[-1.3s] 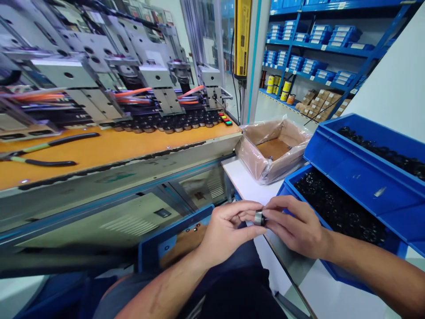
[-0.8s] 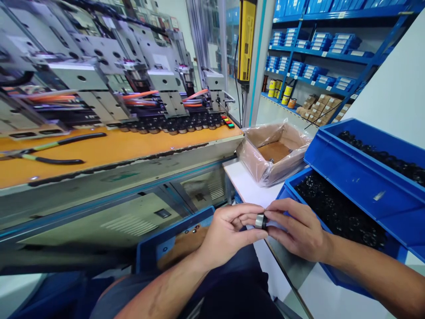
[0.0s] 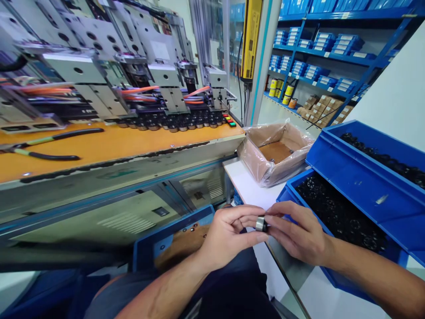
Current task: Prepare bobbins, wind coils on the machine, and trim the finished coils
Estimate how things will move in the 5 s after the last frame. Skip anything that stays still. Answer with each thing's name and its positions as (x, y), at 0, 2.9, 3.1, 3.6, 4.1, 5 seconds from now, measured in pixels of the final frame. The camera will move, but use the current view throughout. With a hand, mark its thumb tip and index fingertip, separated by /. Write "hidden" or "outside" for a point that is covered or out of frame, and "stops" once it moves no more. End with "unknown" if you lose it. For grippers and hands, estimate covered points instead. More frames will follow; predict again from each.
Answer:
silver metal core with black insert: (261, 224) (245, 210) (256, 221) (258, 224) (263, 234) (262, 229)
left hand: (268, 242)/(265, 213) (254, 226)/(252, 205) (265, 239)/(264, 212) (265, 239)/(264, 213) (269, 247)/(270, 225) (265, 240)/(269, 219)
right hand: (271, 230)/(266, 219) (315, 187)/(310, 187) (278, 219)/(268, 217) (270, 235)/(267, 217) (274, 237)/(264, 226) (272, 235)/(264, 222)

